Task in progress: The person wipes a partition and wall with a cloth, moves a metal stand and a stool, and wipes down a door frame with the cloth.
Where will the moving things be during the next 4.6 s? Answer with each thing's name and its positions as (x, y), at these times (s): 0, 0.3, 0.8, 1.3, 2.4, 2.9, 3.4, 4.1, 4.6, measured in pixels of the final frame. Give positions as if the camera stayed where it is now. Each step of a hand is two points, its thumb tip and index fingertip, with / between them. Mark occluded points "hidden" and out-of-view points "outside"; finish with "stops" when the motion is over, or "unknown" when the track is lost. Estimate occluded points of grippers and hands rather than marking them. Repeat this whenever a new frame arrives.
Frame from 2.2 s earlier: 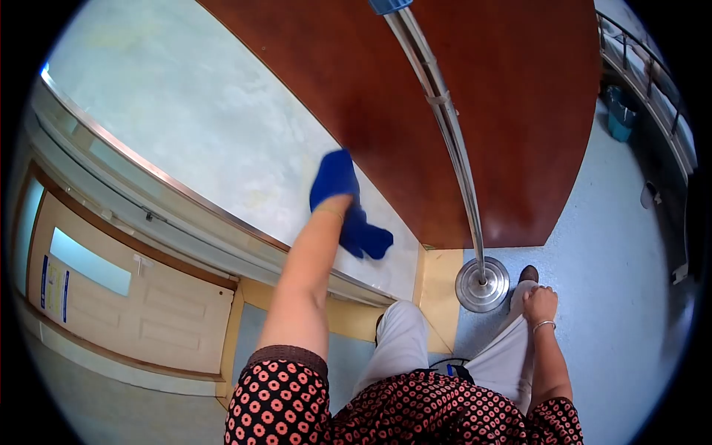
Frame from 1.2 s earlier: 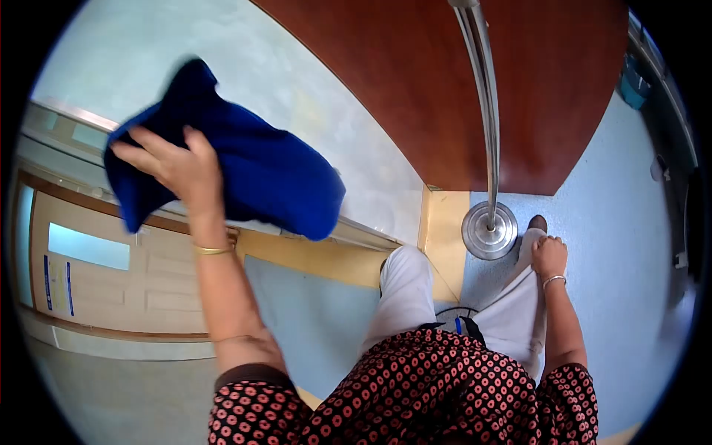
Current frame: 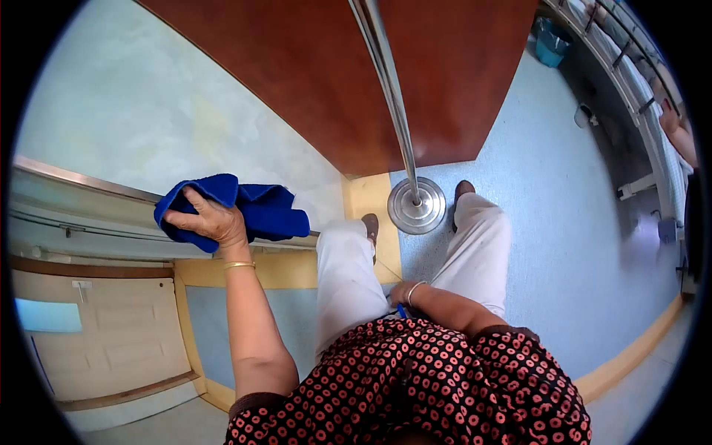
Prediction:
blue cleaning cloth: (239, 204) (246, 206) (279, 198) (317, 178) (410, 177) (409, 177) outside outside outside
stool with black ring base: (406, 294) (407, 295) (423, 289) (451, 254) hidden hidden (422, 237) stops
left hand: (207, 185)/(183, 182) (197, 197)/(188, 180) (257, 170)/(254, 155) (307, 152)/(297, 152) (375, 172)/(398, 159) (466, 200)/(487, 192) (363, 203)/(368, 196) (353, 187)/(357, 185) outside
right hand: (392, 303)/(395, 298) (395, 323)/(396, 319) (393, 329)/(390, 329) (416, 292)/(414, 295) (393, 175)/(382, 170) (434, 172)/(427, 176) unknown

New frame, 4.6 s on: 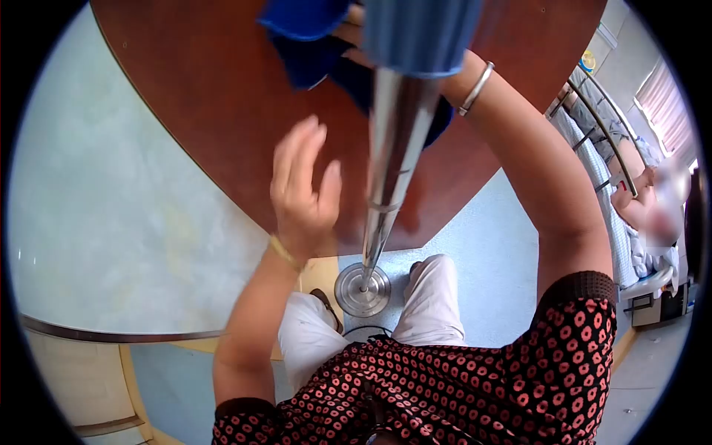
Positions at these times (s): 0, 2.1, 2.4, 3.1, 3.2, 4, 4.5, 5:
blue cleaning cloth: (328, 56) hidden (348, 108) (345, 105) (345, 107) outside (443, 72) hidden
metal IV stand with round base: (385, 202) hidden (562, 202) (569, 188) (572, 186) (586, 193) stops

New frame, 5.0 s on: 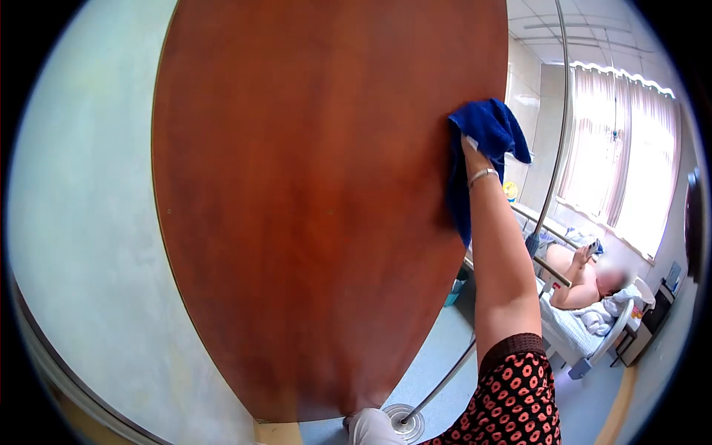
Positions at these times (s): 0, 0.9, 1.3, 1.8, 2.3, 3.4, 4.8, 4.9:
blue cleaning cloth: (486, 131) (307, 52) (500, 102) (405, 1) (205, 16) (227, 245) (496, 106) (482, 135)
right hand: (456, 113)/(463, 104) (329, 34)/(336, 26) (484, 93)/(492, 86) outside (148, 28)/(152, 12) (223, 241)/(221, 242) (469, 87)/(478, 72) (458, 129)/(467, 111)

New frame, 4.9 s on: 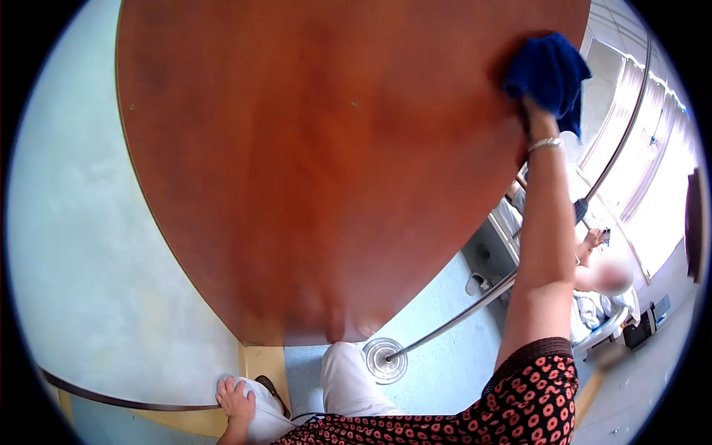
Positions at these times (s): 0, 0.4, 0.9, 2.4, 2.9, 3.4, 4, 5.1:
blue cleaning cloth: (550, 76) (387, 253) (516, 73) (338, 163) (297, 299) (388, 221) (213, 252) (379, 204)
right hand: (525, 60)/(537, 45) (374, 250)/(369, 236) (445, 38)/(457, 21) (313, 189)/(314, 155) (274, 299)/(276, 311) (387, 227)/(382, 203) (196, 269)/(187, 257) (360, 212)/(361, 192)

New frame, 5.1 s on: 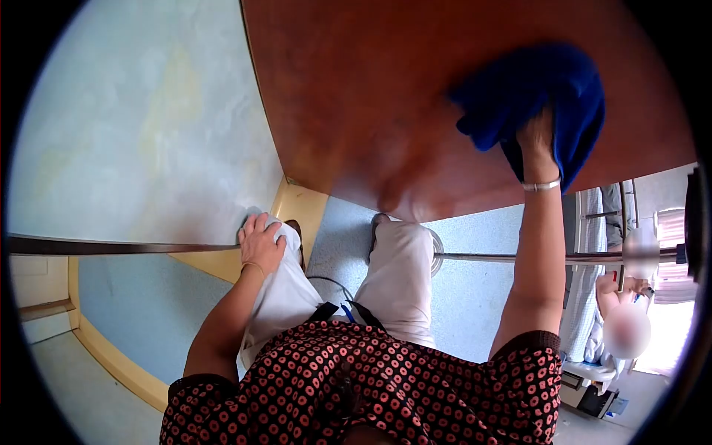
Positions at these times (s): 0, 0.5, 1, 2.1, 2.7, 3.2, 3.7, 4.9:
blue cleaning cloth: (532, 91) (354, 77) (471, 168) (455, 198) (409, 190) (463, 208) (353, 178) (359, 137)
right hand: (507, 86)/(517, 67) (327, 76)/(321, 61) (469, 166)/(466, 150) (456, 188)/(445, 190) (419, 190)/(420, 188) (486, 197)/(482, 187) (360, 166)/(360, 158) (401, 113)/(378, 106)

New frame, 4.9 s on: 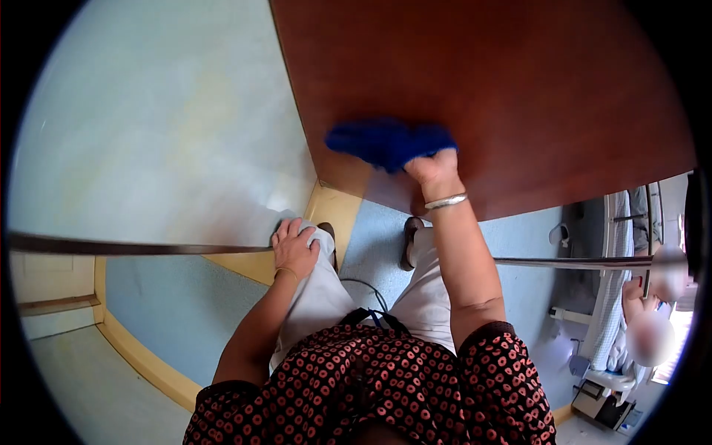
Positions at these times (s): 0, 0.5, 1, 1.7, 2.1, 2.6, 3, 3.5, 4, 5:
blue cleaning cloth: (389, 142) outside (329, 99) (298, 119) (253, 120) (226, 218) (145, 76) hidden outside outside
left hand: (315, 240)/(311, 228) (311, 241)/(308, 230) (310, 242)/(307, 228) (313, 237)/(309, 225) (308, 227)/(305, 216) unknown

